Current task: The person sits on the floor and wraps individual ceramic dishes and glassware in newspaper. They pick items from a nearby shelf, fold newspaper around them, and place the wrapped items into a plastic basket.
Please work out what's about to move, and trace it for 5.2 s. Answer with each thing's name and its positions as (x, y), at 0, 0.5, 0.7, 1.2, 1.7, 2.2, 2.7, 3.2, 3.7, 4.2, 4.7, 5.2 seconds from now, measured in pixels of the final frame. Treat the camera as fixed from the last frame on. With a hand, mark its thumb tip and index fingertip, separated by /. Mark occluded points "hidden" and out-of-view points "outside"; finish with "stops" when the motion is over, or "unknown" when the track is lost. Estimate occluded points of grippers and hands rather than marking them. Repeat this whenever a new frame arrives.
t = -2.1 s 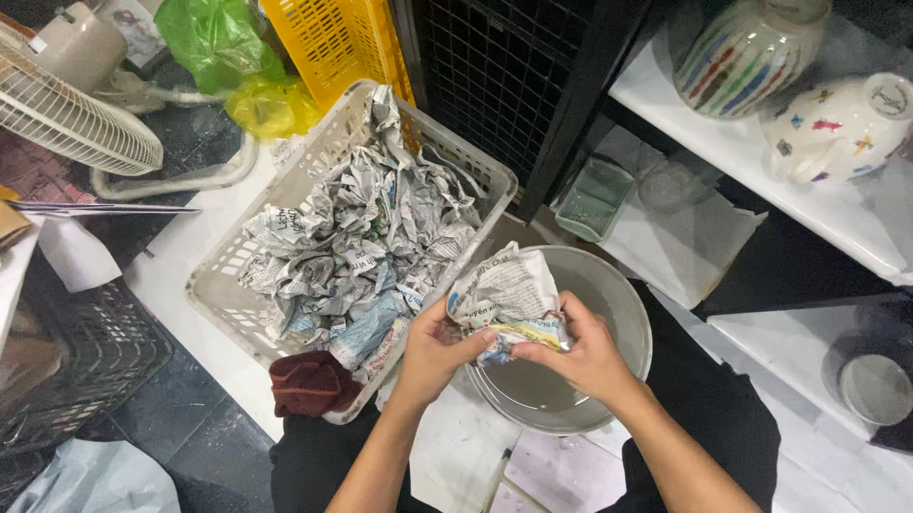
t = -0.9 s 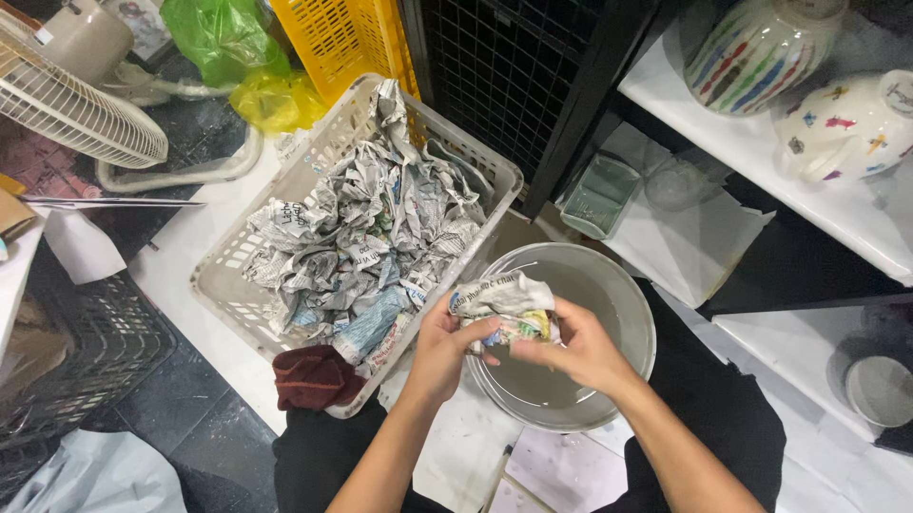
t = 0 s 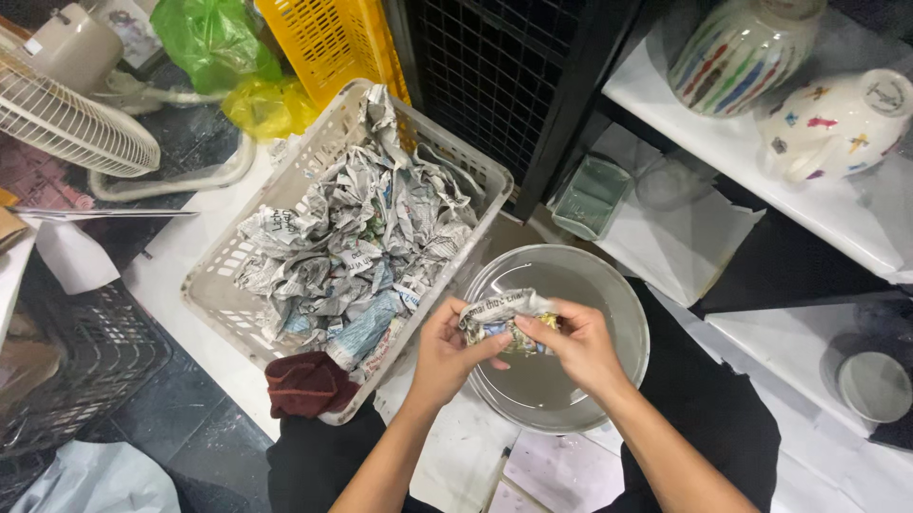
small newspaper-wrapped bundle with yellow print: (508, 322) (500, 331) (505, 337) (521, 334) (514, 337) (513, 351) (512, 350) (504, 350) (492, 356) (458, 352) (391, 318) (379, 304)
left hand: (502, 337)/(485, 319) (490, 326)/(469, 310) (487, 327)/(473, 310) (518, 355)/(512, 324) (525, 359)/(509, 311) (530, 373)/(515, 339) (525, 361)/(510, 369) (521, 361)/(522, 349) (515, 357)/(505, 346) (489, 332)/(484, 328) (418, 316)/(407, 310) (386, 326)/(387, 299)
right hand: (523, 323)/(516, 312) (523, 327)/(512, 317) (503, 356)/(513, 330) (534, 318)/(556, 338) (530, 318)/(525, 318) (531, 314)/(522, 299) (498, 335)/(505, 320) (507, 339)/(495, 326) (478, 382)/(490, 333) (460, 363)/(450, 331) (372, 349)/(372, 284) (373, 283)/(379, 278)

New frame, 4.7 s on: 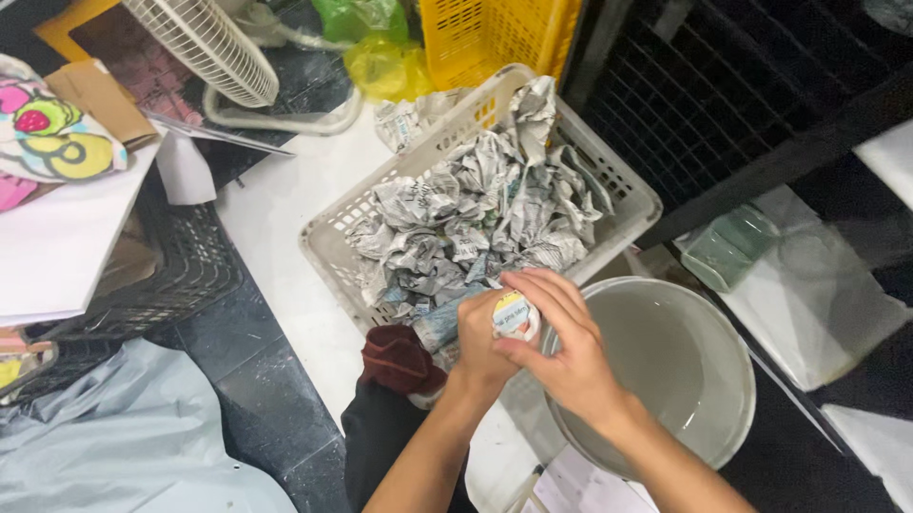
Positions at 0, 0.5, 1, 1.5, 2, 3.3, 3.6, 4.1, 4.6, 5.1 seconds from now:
small newspaper-wrapped bundle with yellow print: (515, 316) (487, 294) (477, 318) (480, 322) (484, 307) hidden hidden hidden hidden hidden
newspaper sheet with green photo and red lettering: hidden hidden hidden hidden hidden (494, 255) (538, 265) (645, 309) (672, 323) (668, 324)
left hand: (537, 319)/(525, 310) (487, 318)/(489, 289) (462, 341)/(459, 326) (460, 331)/(458, 324) (468, 312)/(466, 301) (503, 266)/(485, 224) (481, 242)/(542, 253) (620, 322)/(623, 320) (634, 345)/(609, 293) (598, 310)/(609, 304)
right hand: (496, 346)/(511, 278) (492, 273)/(495, 268) (478, 301)/(485, 309) (501, 297)/(504, 291) (523, 297)/(493, 280) (511, 283)/(501, 253) (542, 266)/(553, 256) (665, 354)/(684, 311) (713, 357)/(732, 328) (676, 384)/(693, 339)

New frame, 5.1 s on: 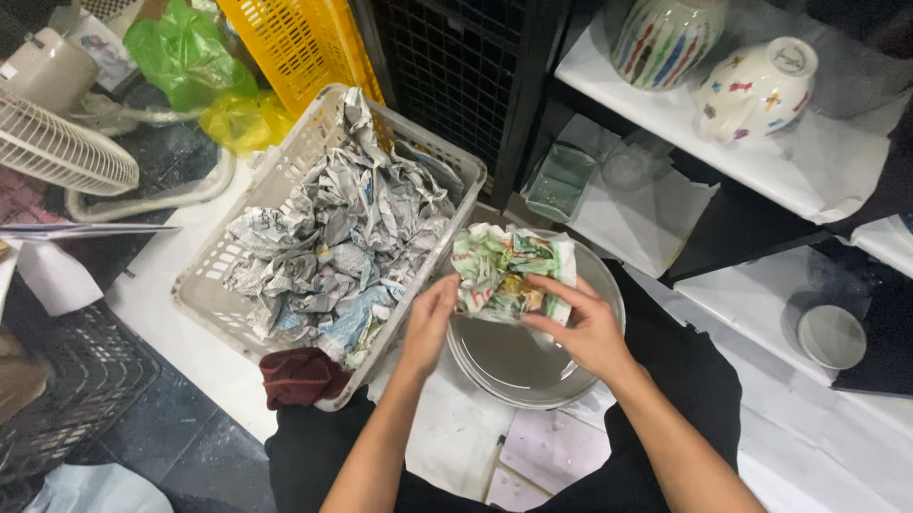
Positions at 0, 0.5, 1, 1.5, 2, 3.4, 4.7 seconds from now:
newspaper sheet with green photo and red lettering: (512, 274) (496, 270) (501, 265) (475, 273) (484, 315) (748, 373) (691, 341)
small round white dish: (832, 336) (832, 336) (832, 336) (832, 336) (832, 336) (832, 336) (790, 337)
left hand: (455, 281)/(469, 273) (420, 281)/(425, 280) (513, 322)/(503, 288) (413, 268)/(419, 251) (489, 319)/(495, 305) (710, 372)/(722, 366) (683, 386)/(669, 321)
right hand: (530, 320)/(531, 279) (551, 334)/(535, 270) (529, 329)/(538, 262) (508, 347)/(524, 278) (520, 324)/(516, 292) (830, 371)/(847, 375) (795, 359)/(771, 360)

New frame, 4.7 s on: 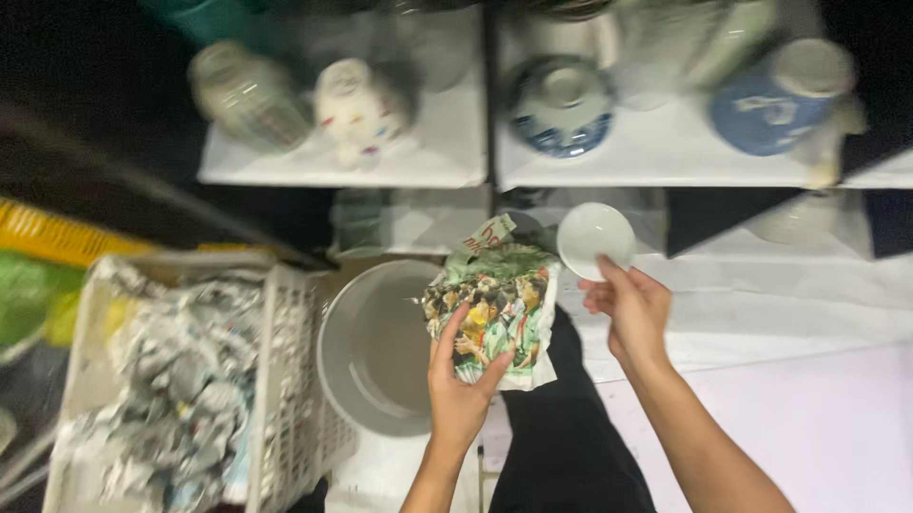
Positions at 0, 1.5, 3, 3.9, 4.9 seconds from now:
newspaper sheet with green photo and red lettering: (494, 311) (311, 363) (288, 390) (301, 375) (288, 373)
small round white dish: (596, 241) (334, 384) (321, 394) (326, 395) (314, 391)
left hand: (508, 354)/(465, 306) (313, 405)/(325, 382) (324, 410)/(316, 380) (354, 432)/(343, 390) (332, 398)/(314, 378)
right hand: (601, 262)/(592, 269) (345, 378)/(342, 362) (354, 376)/(342, 348) (346, 407)/(335, 385) (346, 393)/(333, 375)

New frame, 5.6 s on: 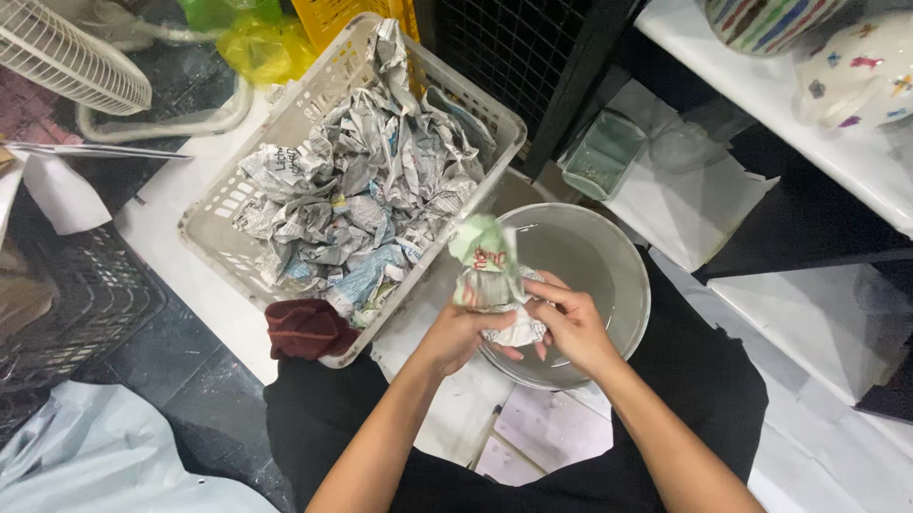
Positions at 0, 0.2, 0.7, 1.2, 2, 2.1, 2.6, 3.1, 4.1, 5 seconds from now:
newspaper sheet with green photo and red lettering: (496, 285) (499, 293) (527, 303) (538, 307) (526, 324) (530, 326) (534, 328) (522, 330) (513, 318) (421, 222)
left hand: (510, 319)/(515, 293) (512, 318)/(508, 279) (511, 335)/(495, 303) (525, 346)/(518, 328) (510, 337)/(493, 324) (513, 351)/(530, 331) (528, 352)/(527, 341) (514, 308)/(517, 298) (516, 293)/(498, 287) (418, 226)/(421, 221)
right hand: (531, 307)/(517, 288) (536, 302)/(521, 289) (553, 315)/(534, 309) (553, 306)/(534, 306) (529, 337)/(535, 337) (525, 340)/(538, 337) (556, 308)/(533, 313) (527, 307)/(516, 292) (535, 283)/(533, 309) (443, 170)/(449, 214)

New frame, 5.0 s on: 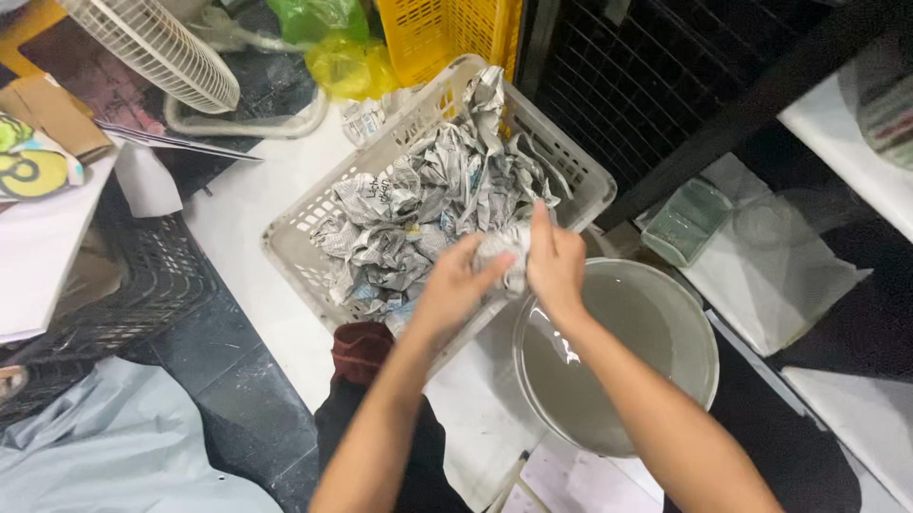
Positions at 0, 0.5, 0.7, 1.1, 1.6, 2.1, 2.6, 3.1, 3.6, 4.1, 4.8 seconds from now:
newspaper sheet with green photo and red lettering: (506, 258) (493, 268) (490, 264) (476, 262) (484, 259) (487, 252) hidden hidden hidden hidden hidden
large newspaper sheet with blue lettering: hidden hidden hidden hidden (491, 187) (497, 184) (469, 201) (516, 231) (550, 248) (503, 243) (584, 239)
left hand: (506, 263)/(507, 257) (474, 249)/(482, 241) (467, 251)/(474, 249) (482, 266)/(473, 243) (482, 263)/(478, 239) (504, 240)/(479, 186) (475, 212)/(477, 204) (566, 336)/(569, 326) (492, 346)/(517, 292) (482, 355)/(503, 303) (526, 358)/(532, 354)
right hand: (537, 211)/(531, 252) (496, 242)/(503, 241) (498, 235)/(511, 230) (484, 244)/(487, 238) (521, 208)/(534, 176) (520, 196)/(522, 185) (514, 224)/(523, 165) (534, 266)/(564, 185) (590, 279)/(577, 228) (574, 289)/(587, 256) (676, 278)/(645, 273)

